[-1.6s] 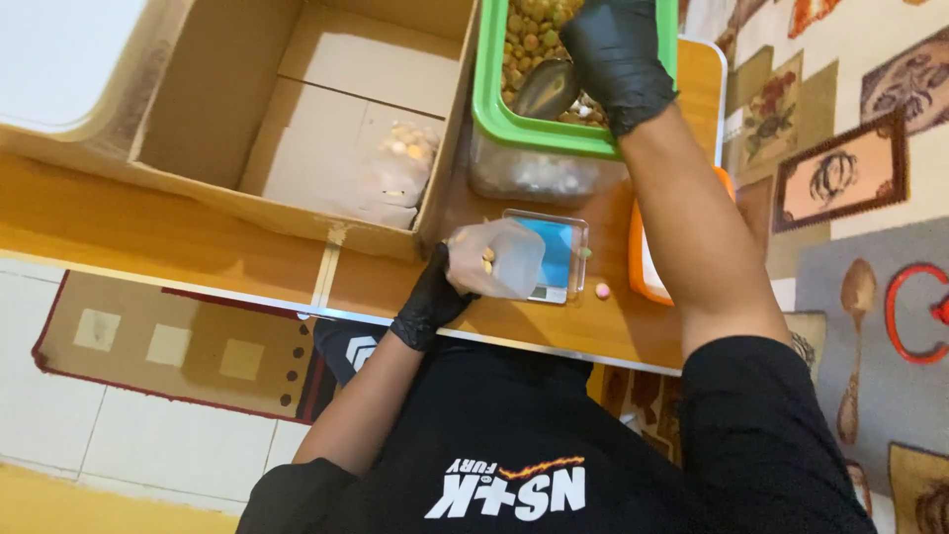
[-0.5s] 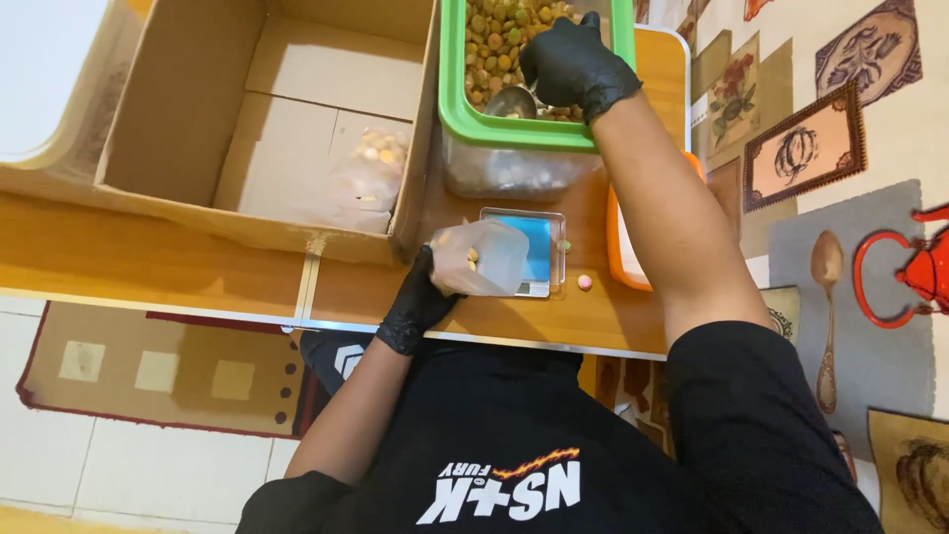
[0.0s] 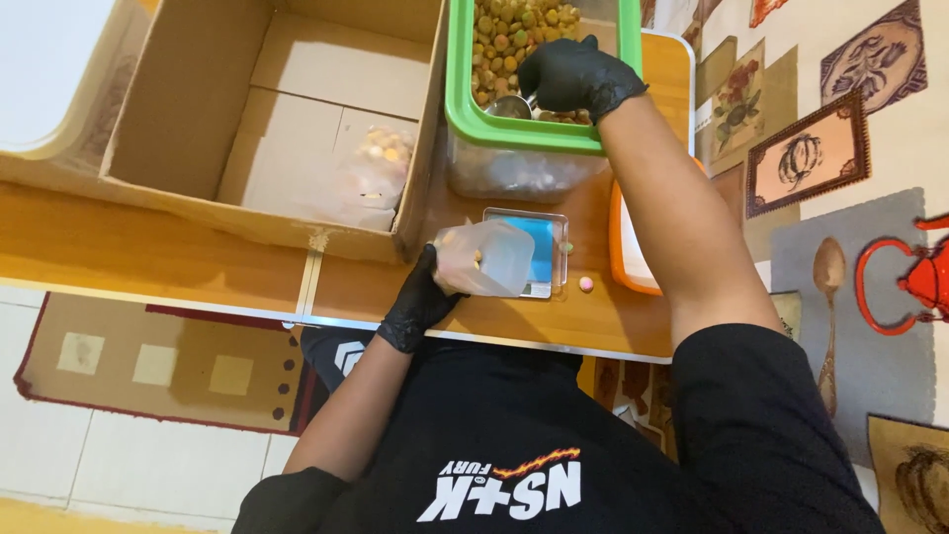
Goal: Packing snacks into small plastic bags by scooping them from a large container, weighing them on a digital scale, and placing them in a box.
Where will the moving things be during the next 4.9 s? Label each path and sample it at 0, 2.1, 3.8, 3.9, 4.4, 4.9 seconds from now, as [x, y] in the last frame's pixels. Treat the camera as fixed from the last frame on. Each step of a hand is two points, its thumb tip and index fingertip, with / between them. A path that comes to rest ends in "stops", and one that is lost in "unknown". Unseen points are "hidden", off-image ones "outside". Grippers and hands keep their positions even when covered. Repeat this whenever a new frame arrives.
left hand: [430, 243]/[468, 236] [468, 273]/[456, 232] [431, 237]/[469, 232] [432, 239]/[470, 233] [440, 252]/[478, 237] [438, 246]/[476, 240]

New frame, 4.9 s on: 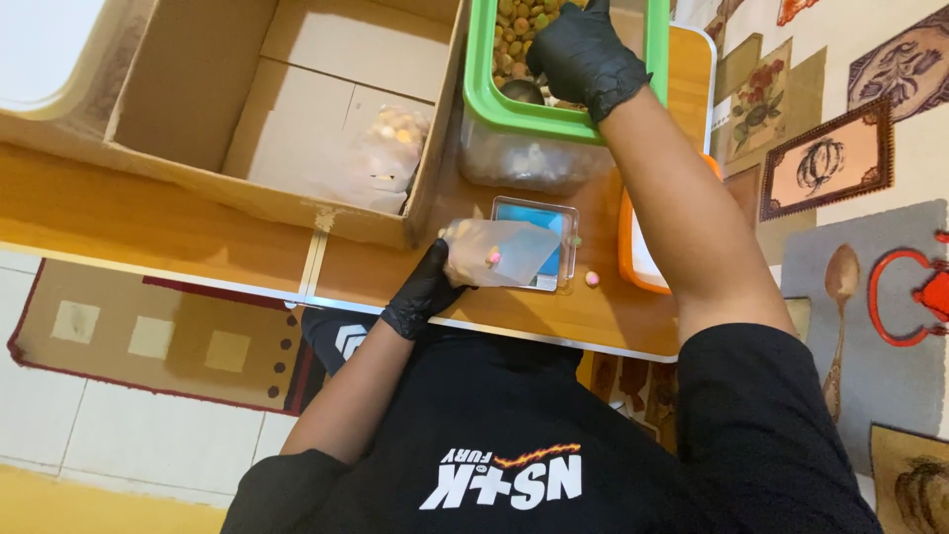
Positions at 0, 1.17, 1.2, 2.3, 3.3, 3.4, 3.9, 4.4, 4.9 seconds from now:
metal scoop: [523, 92] [532, 86] [532, 85] [531, 44] [600, 92] [596, 141] [549, 193] [581, 77] [568, 101]
small clear plastic bag of snacks: [495, 252] [495, 250] [495, 249] [494, 244] [485, 224] [487, 224] [478, 231] [483, 245] [497, 262]
left hand: [446, 234]/[484, 230] [467, 248]/[477, 222] [468, 250]/[477, 223] [435, 229]/[474, 224] [437, 229]/[468, 220] [430, 226]/[469, 220] [459, 249]/[464, 223] [456, 246]/[474, 230] [448, 243]/[480, 233]
right hand: [564, 81]/[537, 70] [571, 70]/[541, 64] [572, 70]/[541, 64] [576, 80]/[582, 81] [668, 128]/[644, 129] [674, 162]/[651, 151] [659, 205]/[623, 185] [645, 71]/[653, 71] [555, 103]/[630, 101]

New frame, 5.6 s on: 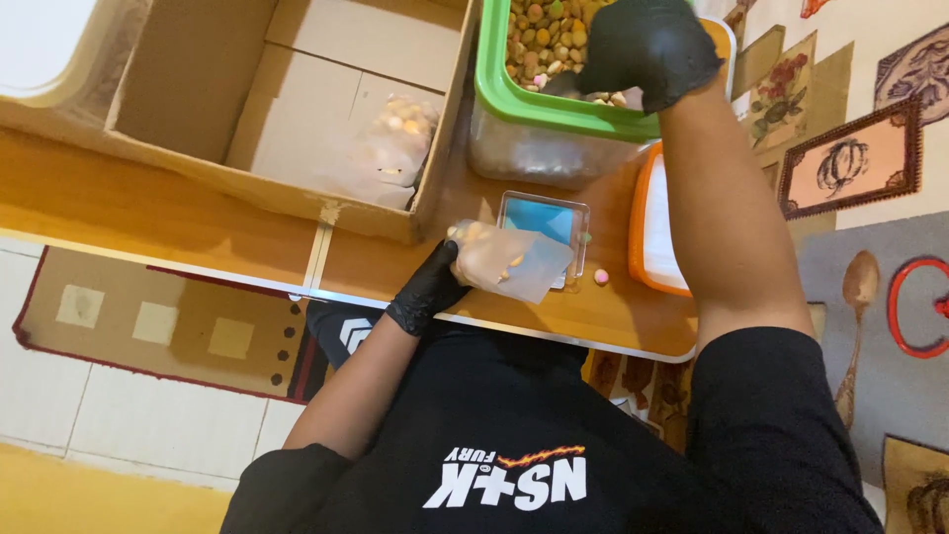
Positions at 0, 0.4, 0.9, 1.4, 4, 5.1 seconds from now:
metal scoop: [564, 85] [558, 91] [554, 88] [553, 87] [568, 78] [543, 90]
right hand: [550, 86]/[605, 79] [584, 81]/[605, 95] [542, 88]/[587, 92] [543, 90]/[582, 94] [582, 70]/[608, 45] [536, 88]/[566, 93]

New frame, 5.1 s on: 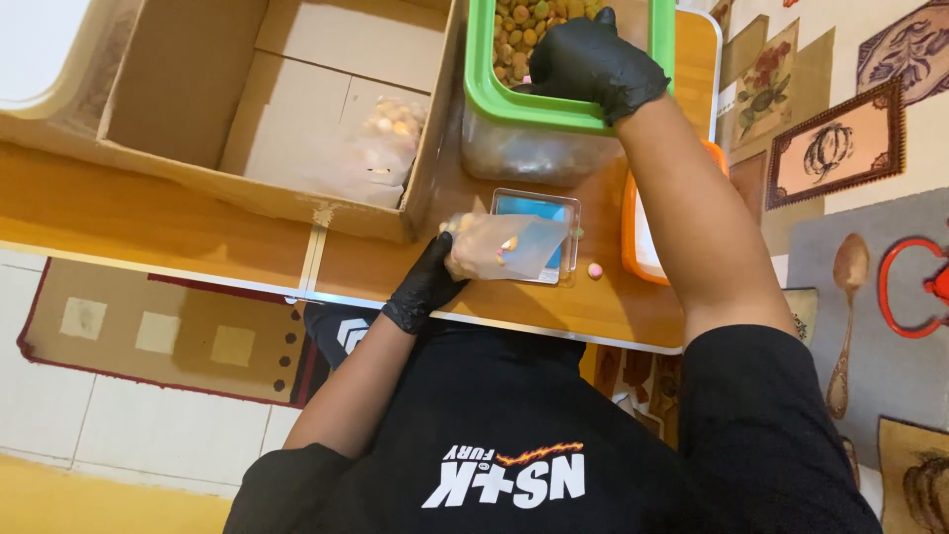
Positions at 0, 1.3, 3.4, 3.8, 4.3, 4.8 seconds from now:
metal scoop: [526, 89] [526, 83] [597, 61] [592, 93] [614, 89] [614, 89]
small clear plastic bag of snacks: [500, 246] [501, 248] [487, 222] [489, 220] [490, 220] [489, 230]
left hand: [448, 234]/[483, 220] [449, 233]/[483, 219] [488, 263]/[472, 212] [480, 259]/[471, 211] [485, 263]/[469, 214] [467, 238]/[476, 210]
right hand: [520, 88]/[550, 92] [531, 85]/[552, 86] [628, 5]/[652, 16] [615, 66]/[637, 89] [641, 69]/[652, 65] [558, 234]/[537, 189]

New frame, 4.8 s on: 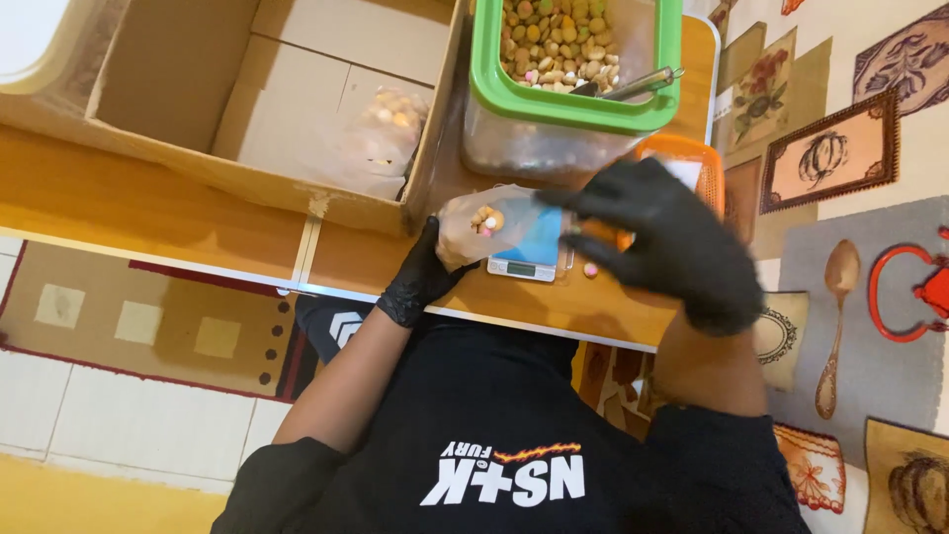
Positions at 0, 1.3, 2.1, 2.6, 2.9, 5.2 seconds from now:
small clear plastic bag of snacks: [486, 225] [481, 232] [597, 212] [594, 209] [576, 212] hidden
left hand: [464, 233]/[473, 205] [449, 228]/[480, 202] [512, 295]/[504, 275] [508, 282]/[501, 269] [533, 293]/[520, 259] unknown
right hand: [562, 232]/[544, 185] [497, 223]/[493, 211] [642, 205]/[640, 200] [645, 205]/[650, 192] [628, 203]/[630, 193] [590, 218]/[574, 186]

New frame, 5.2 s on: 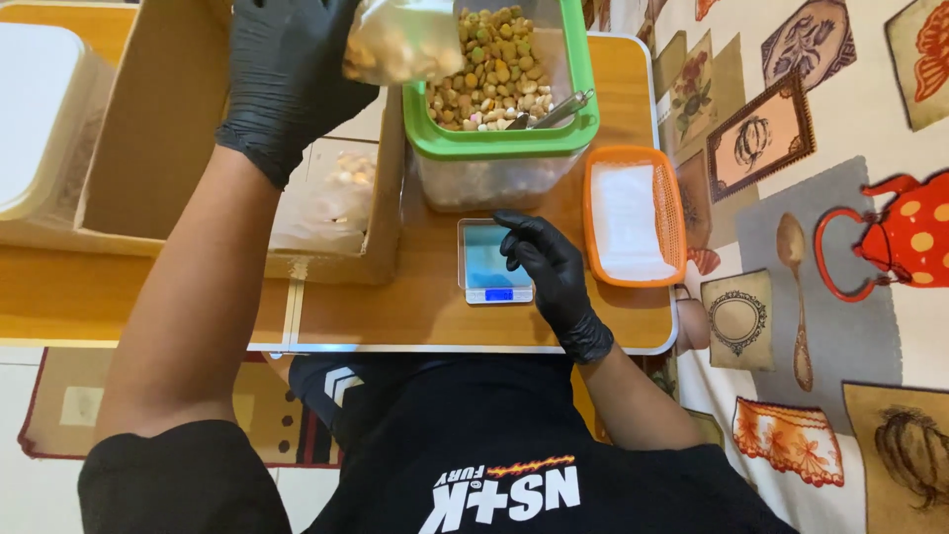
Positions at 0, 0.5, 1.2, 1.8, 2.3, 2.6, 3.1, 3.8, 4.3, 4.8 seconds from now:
small clear plastic bag of snacks: hidden hidden [392, 46] [319, 52] [424, 119] [538, 221] [520, 218] [534, 223] [576, 209] [544, 244]
right hand: [521, 242]/[502, 215] [519, 242]/[501, 216] [519, 244]/[502, 217] [512, 247]/[494, 220] [542, 237]/[531, 198] [539, 255]/[570, 175] [513, 231]/[557, 150] [541, 209]/[565, 202] [609, 188]/[616, 187] [574, 227]/[566, 230]

